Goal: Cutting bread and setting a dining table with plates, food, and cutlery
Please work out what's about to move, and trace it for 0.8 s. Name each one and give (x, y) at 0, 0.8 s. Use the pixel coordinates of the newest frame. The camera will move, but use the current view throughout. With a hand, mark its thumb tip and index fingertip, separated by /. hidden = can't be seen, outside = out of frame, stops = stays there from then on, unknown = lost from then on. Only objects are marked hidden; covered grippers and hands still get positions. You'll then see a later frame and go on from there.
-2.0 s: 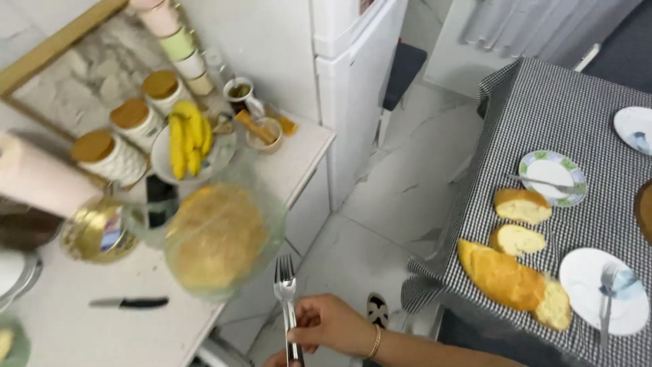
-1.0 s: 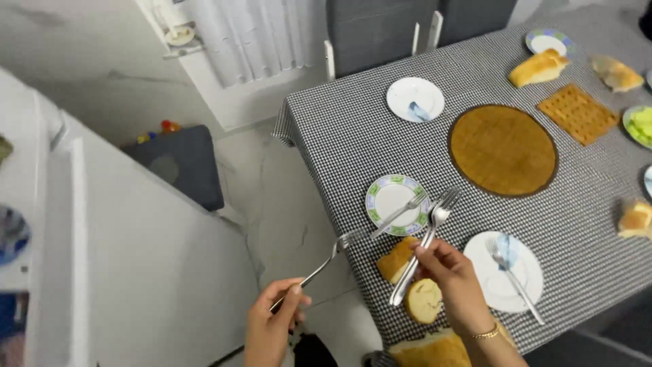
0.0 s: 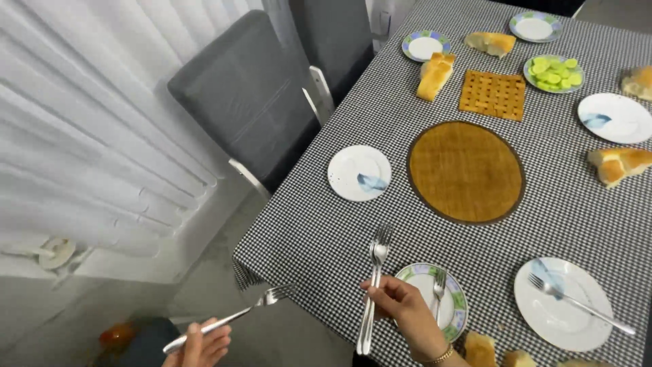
silver fork: (232, 317) (343, 176)
silver fork: (374, 285) (400, 228)
silver fork: (374, 285) (400, 228)
left hand: (195, 324)/(217, 322) (324, 174)/(326, 179)
right hand: (370, 290)/(368, 299) (380, 228)/(378, 227)

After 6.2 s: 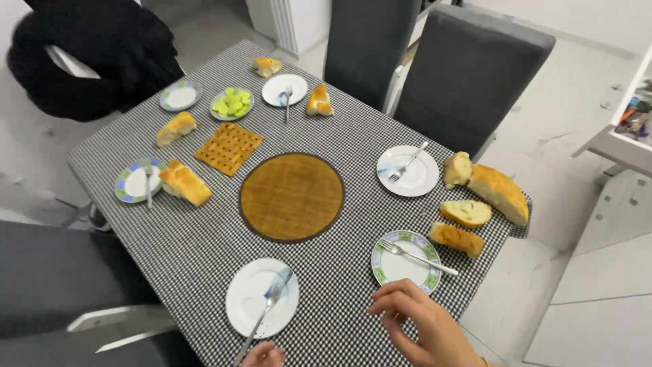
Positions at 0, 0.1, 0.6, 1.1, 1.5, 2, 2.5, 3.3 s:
left hand: (283, 339)/(279, 336) (298, 329)/(294, 322) (524, 189)/(522, 183) outside outside outside (648, 177)/outside outside
right hand: (385, 317)/(372, 315) (414, 306)/(401, 303) (646, 162)/(635, 150) outside outside outside outside outside

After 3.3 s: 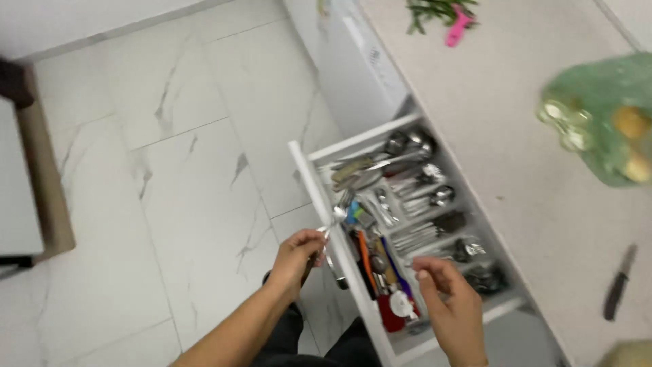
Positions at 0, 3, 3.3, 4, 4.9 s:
silver fork: (328, 232) outside outside hidden hidden
right hand: (420, 269)/(412, 265) outside outside outside (415, 284)/(416, 281)

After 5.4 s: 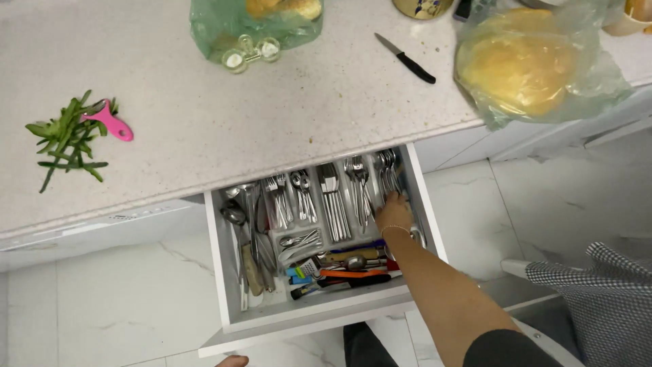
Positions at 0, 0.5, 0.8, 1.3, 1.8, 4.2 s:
silver spoon: hidden hidden hidden hidden (399, 208) outside
silver spoon: hidden hidden hidden hidden (399, 213) outside
silver spoon: hidden hidden hidden hidden (400, 205) outside
silver spoon: hidden hidden hidden hidden (399, 213) outside
right hand: (379, 210)/(391, 201) (387, 215)/(390, 211) (394, 220)/(394, 208) (381, 221)/(385, 221) (408, 244)/(407, 263) outside

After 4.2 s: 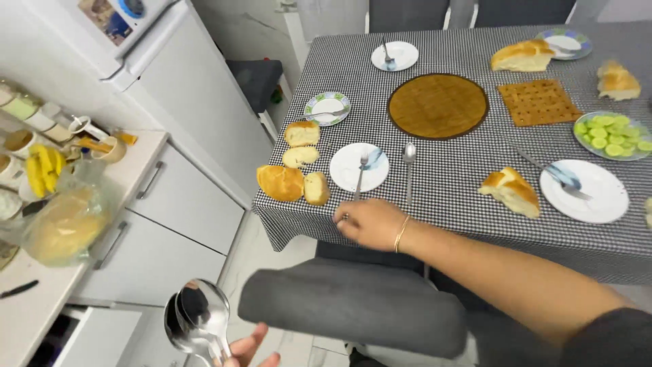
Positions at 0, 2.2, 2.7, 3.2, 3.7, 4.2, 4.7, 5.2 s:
silver spoon: (209, 326) (604, 196) outside outside outside outside outside hidden
silver spoon: (194, 334) outside outside outside outside outside outside hidden
silver spoon: (207, 326) outside outside (629, 58) (563, 78) (598, 62) (598, 62) hidden
left hand: outside/(259, 350) (626, 197)/(619, 199) outside (640, 196)/(617, 195) outside outside outside outside
right hand: (346, 228)/(343, 225) outside outside (650, 62)/(649, 65) (591, 64)/(586, 64) outside outside outside

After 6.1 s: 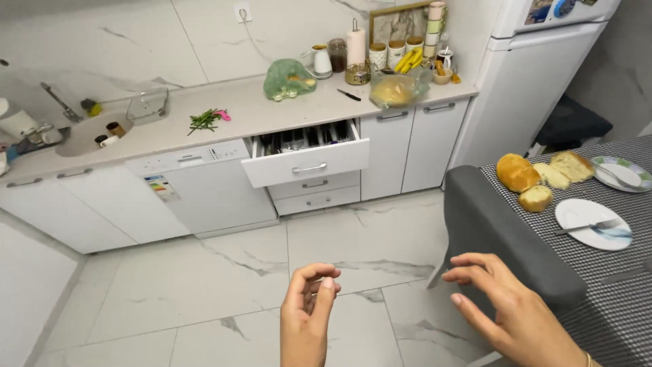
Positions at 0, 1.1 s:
left hand: (328, 282)/(334, 272) (321, 148)/(325, 149)
right hand: (458, 300)/(445, 282) (384, 103)/(381, 103)

